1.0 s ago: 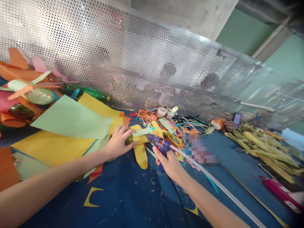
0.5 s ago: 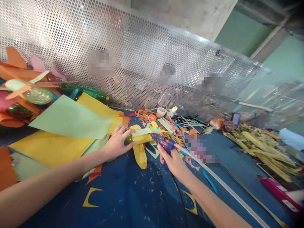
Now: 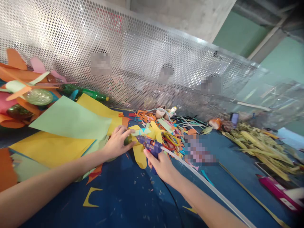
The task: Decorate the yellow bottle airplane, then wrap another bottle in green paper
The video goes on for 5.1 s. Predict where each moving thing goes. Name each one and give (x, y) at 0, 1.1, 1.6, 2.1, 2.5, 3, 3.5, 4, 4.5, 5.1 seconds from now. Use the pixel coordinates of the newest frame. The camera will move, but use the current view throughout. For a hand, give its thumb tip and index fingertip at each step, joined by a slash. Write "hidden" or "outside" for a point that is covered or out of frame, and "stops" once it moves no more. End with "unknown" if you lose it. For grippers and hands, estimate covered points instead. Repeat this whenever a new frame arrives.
blue hot glue gun: (152, 146) (193, 157) (195, 161) (192, 162) stops
left hand: (135, 142)/(135, 133) (134, 141)/(134, 132) (134, 141)/(135, 132) (134, 141)/(135, 132) (134, 141)/(135, 134) (134, 141)/(136, 138) (134, 140)/(135, 140) (133, 138)/(136, 135) (132, 139)/(137, 137) (130, 139)/(138, 138)
right hand: (144, 149)/(147, 158) (188, 151)/(186, 154) (192, 153)/(185, 153) (186, 159)/(197, 171) (155, 138)/(147, 135) (151, 142)/(144, 136) (149, 139)/(147, 136) (151, 137)/(150, 132) (146, 143)/(141, 136) (147, 143)/(144, 137)

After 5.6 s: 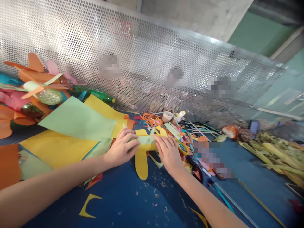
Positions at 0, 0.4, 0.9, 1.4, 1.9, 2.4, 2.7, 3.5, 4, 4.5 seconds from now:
yellow bottle airplane: (147, 143) (147, 144) (146, 143) (145, 139) (147, 142) (148, 143) (142, 136) stops
left hand: (137, 145)/(140, 146) (136, 145)/(139, 143) (129, 138)/(131, 132) (122, 124)/(122, 122) (135, 144)/(137, 135) (136, 148)/(139, 134) (132, 138)/(134, 128) (153, 197)/(158, 179) (148, 183)/(156, 176) (148, 190)/(157, 176)
right hand: (157, 144)/(153, 138) (156, 144)/(155, 139) (157, 146)/(157, 136) (154, 148)/(154, 137) (142, 176)/(151, 176) (142, 179)/(151, 178) (153, 155)/(159, 159) (190, 136)/(190, 133) (185, 131)/(187, 129) unknown

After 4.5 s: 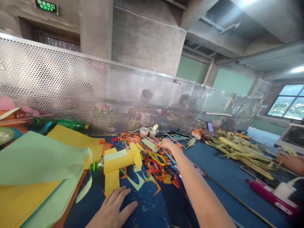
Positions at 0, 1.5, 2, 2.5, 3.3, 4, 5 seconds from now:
cream marker: hidden hidden hidden (138, 136) (147, 131) (152, 143) (141, 199)
small marker cap: hidden hidden hidden hidden hidden (143, 146) (130, 169)
left hand: (128, 227)/(137, 202) (127, 222)/(137, 204) outside/(137, 204) outside/(138, 205) outside/(137, 205) (122, 199)/(129, 189) (129, 208)/(127, 213)

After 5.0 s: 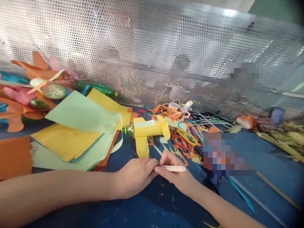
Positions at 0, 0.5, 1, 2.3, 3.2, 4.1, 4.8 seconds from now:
cream marker: (171, 168) (178, 158) (170, 166) (157, 149) (161, 149) (160, 154) (159, 150)
small marker cap: (162, 140) (152, 152) (195, 116) hidden hidden hidden hidden
left hand: (158, 170)/(155, 172) (159, 155)/(155, 155) (202, 117)/(197, 123) (153, 192)/(152, 169) (151, 192)/(151, 169) stops
right hand: (157, 165)/(164, 168) (176, 148)/(174, 157) (169, 153)/(165, 164) (153, 143)/(158, 150) (157, 144)/(161, 150) (155, 150)/(161, 155) (152, 146)/(157, 151)

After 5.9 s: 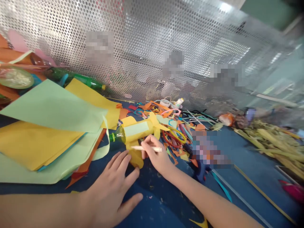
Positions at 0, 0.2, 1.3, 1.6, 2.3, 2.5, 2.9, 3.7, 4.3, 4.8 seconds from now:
cream marker: (147, 148) (167, 138) (182, 129) (177, 133) (176, 134) (176, 133) (187, 134) (181, 152) (169, 155) (169, 156)
small marker cap: hidden hidden hidden hidden hidden hidden (173, 142) (149, 156) (153, 161) (155, 162)
left hand: (138, 193)/(140, 173) (138, 193)/(141, 172) (157, 212)/(165, 212) (160, 213)/(165, 214) (157, 213)/(161, 212) (158, 212)/(161, 212) (152, 181)/(158, 177) (153, 157)/(145, 154) (152, 161)/(153, 168) (154, 163)/(151, 174)
right hand: (142, 142)/(145, 149) (162, 128)/(157, 138) (177, 133)/(176, 130) (178, 135)/(174, 133) (180, 136)/(171, 135) (179, 136)/(172, 134) (178, 140)/(178, 136) (176, 146)/(183, 149) (169, 153)/(174, 153) (168, 158)/(173, 157)

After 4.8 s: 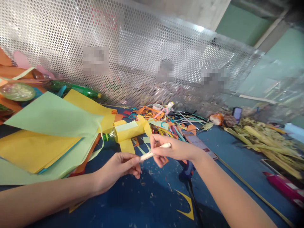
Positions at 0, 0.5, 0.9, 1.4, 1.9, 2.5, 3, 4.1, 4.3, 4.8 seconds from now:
cream marker: (155, 152) (177, 125) (172, 124) hidden hidden hidden hidden hidden hidden hidden
pink marker: hidden hidden hidden hidden hidden hidden (167, 140) (160, 170) (160, 171) (163, 162)
left hand: (142, 159)/(141, 170) (150, 193)/(145, 201) (150, 186)/(141, 203) (147, 186)/(139, 203) (148, 186)/(139, 204) (148, 186)/(138, 203) (148, 185)/(139, 204) (146, 175)/(147, 184) (147, 176)/(148, 182) (145, 171)/(145, 167)
right hand: (153, 153)/(157, 152) (176, 126)/(173, 126) (169, 126)/(167, 123) (168, 138)/(167, 140) (163, 145)/(169, 148) (162, 143)/(167, 145) (170, 138)/(172, 140) (144, 167)/(150, 170) (146, 167)/(153, 170) (162, 149)/(163, 161)

